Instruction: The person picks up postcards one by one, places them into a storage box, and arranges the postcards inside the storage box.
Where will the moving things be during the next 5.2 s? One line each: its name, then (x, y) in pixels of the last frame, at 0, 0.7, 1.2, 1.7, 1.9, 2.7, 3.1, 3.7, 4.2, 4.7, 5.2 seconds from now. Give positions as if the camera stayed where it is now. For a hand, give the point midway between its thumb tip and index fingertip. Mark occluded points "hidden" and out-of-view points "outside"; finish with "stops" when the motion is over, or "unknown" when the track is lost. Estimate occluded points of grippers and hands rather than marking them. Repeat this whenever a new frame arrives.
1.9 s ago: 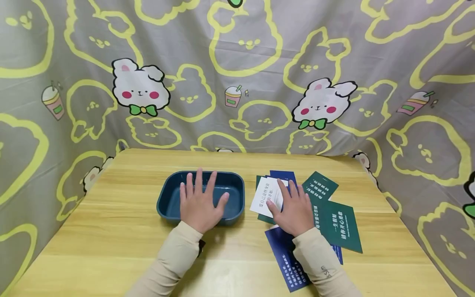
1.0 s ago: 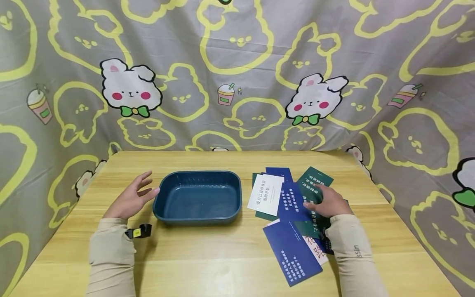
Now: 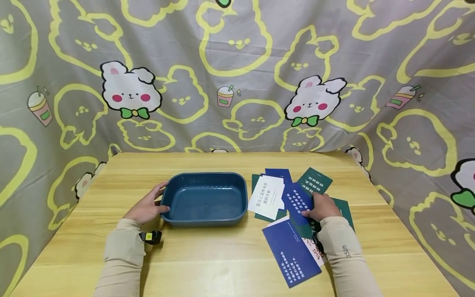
blue postcard with white text: (298, 203) (306, 201) (306, 199) (308, 197) (306, 197) (299, 187) (295, 184) (287, 181) (279, 180) (265, 182) (256, 181)
right hand: (310, 205) (320, 204) (323, 198) (325, 194) (323, 194) (314, 182) (309, 178) (301, 174) (290, 172) (277, 173) (267, 172)

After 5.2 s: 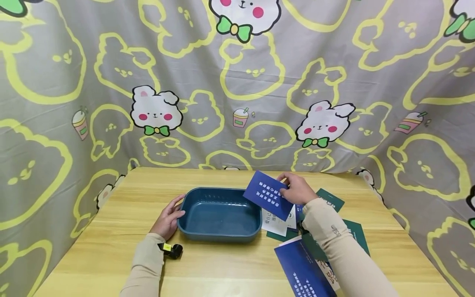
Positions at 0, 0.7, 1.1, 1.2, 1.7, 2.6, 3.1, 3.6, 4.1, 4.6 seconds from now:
blue postcard with white text: (269, 196) (250, 195) (239, 198) (236, 198) (228, 204) (222, 209) (221, 211) (220, 211) (220, 211) (219, 218)
right hand: (279, 187) (259, 186) (248, 187) (245, 187) (235, 192) (227, 196) stops

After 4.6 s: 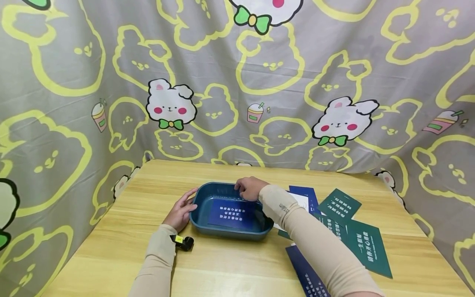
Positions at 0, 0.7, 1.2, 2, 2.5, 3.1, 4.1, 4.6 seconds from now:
white postcard with gray text: (278, 225) (278, 225) (278, 225) (278, 225) (278, 225) (292, 215) (307, 218) (305, 219)
right hand: (238, 194) (240, 190) (248, 187) (275, 186) (286, 193) (293, 209) (307, 218) (309, 216)

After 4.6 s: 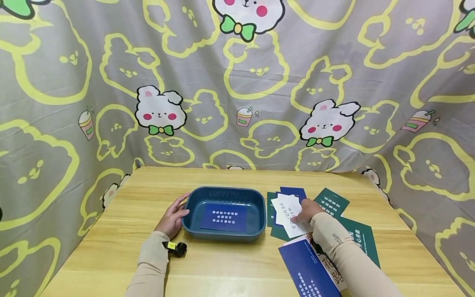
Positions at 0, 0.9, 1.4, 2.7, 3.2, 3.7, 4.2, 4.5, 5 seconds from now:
white postcard with gray text: (291, 215) (293, 209) (294, 207) (295, 202) (293, 198) (289, 195) (284, 192) (282, 191) (279, 190)
right hand: (300, 216) (304, 204) (305, 203) (305, 197) (304, 193) (299, 189) (295, 185) (293, 184) (290, 182)

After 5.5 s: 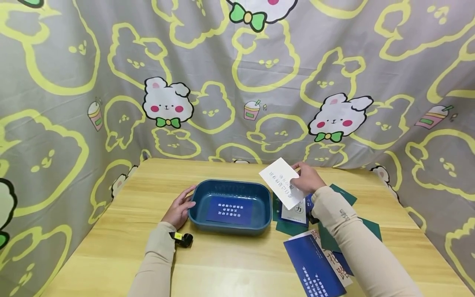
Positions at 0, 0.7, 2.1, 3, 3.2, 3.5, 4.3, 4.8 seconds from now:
white postcard with gray text: (284, 183) (278, 183) (267, 184) (257, 186) (255, 187) (252, 189) (247, 193) (243, 197)
right hand: (293, 175) (287, 175) (274, 175) (264, 177) (262, 178) (258, 179) (252, 182) (247, 185)

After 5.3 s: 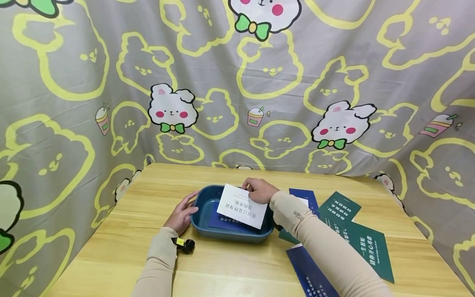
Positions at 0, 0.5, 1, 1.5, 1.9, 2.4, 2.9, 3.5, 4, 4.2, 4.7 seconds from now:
white postcard with gray text: (243, 206) (239, 210) (236, 213) (235, 214) (235, 214) (234, 216) stops
right hand: (246, 194) (242, 197) (238, 200) (236, 204) (235, 204) (235, 203) (235, 203) (235, 201) (240, 194) (244, 192) (261, 186)

